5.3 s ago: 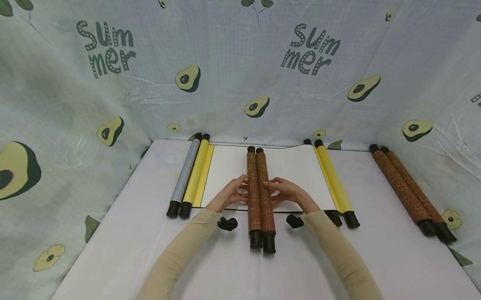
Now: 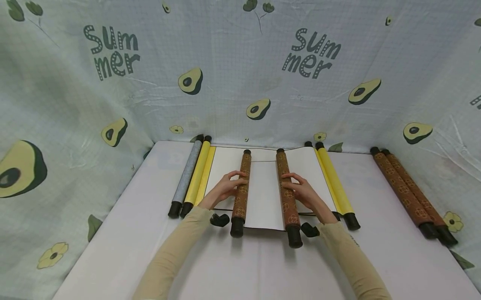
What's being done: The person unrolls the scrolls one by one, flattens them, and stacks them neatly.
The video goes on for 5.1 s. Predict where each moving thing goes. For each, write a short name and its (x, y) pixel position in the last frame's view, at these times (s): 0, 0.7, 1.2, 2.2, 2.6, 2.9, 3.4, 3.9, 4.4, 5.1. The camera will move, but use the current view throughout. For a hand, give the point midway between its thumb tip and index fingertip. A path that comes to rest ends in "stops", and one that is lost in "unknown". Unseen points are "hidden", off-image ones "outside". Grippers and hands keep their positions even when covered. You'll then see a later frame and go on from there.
right hand: (279, 180) (284, 182) (286, 180) (286, 181) (286, 183) (288, 180) (290, 180) (290, 182) (293, 179) (295, 182)

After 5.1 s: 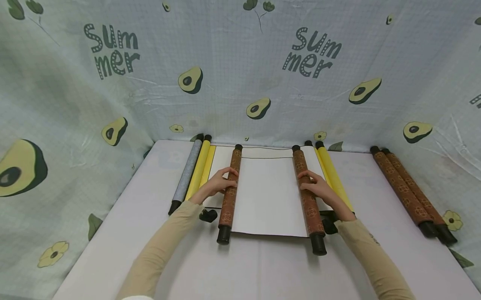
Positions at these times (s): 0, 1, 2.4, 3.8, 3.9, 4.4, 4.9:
left hand: (235, 179) (231, 179) (227, 179) (224, 176) stops
right hand: (295, 181) (300, 182) (304, 181) (307, 180) stops

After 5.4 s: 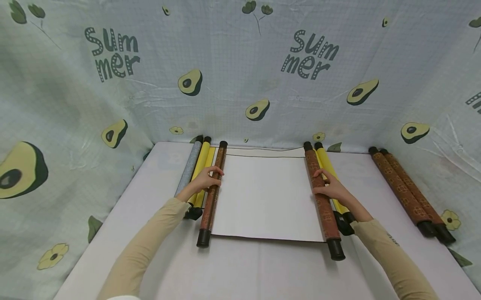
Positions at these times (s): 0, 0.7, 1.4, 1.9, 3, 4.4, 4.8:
right hand: (310, 183) (310, 186) (315, 187) (316, 190) (322, 188) (329, 190) (329, 193)

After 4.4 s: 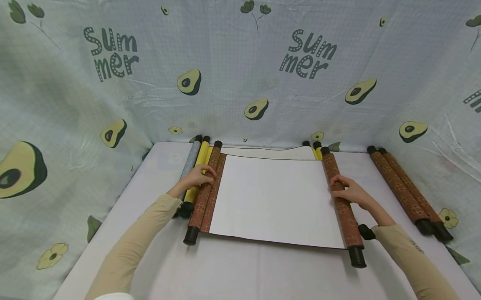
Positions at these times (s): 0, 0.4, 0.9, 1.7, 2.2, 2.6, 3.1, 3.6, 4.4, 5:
left hand: (211, 178) (213, 180) (209, 178) (208, 176) (206, 177) (206, 176) (203, 177) stops
right hand: (328, 189) (328, 191) (331, 189) (333, 191) (337, 190) (336, 189) (341, 187) (344, 190) (346, 191) (346, 193)

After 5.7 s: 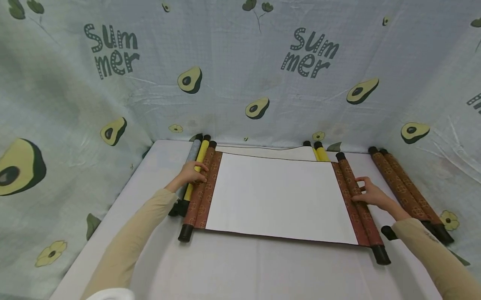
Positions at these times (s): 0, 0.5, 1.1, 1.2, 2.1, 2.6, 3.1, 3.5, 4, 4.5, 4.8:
brown patterned scroll with black ends: (279, 196) (278, 192) (277, 192) (276, 192) (276, 193) (277, 192) (275, 186) (273, 179) stops
left hand: (204, 175) (208, 177) (207, 181) (206, 182) (200, 224) (199, 232) (197, 225) (200, 214) (201, 209) stops
right hand: (350, 189) (347, 184) (345, 189) (345, 191) (358, 229) (364, 240) (360, 233) (356, 224) (354, 218) (354, 218) (363, 215)

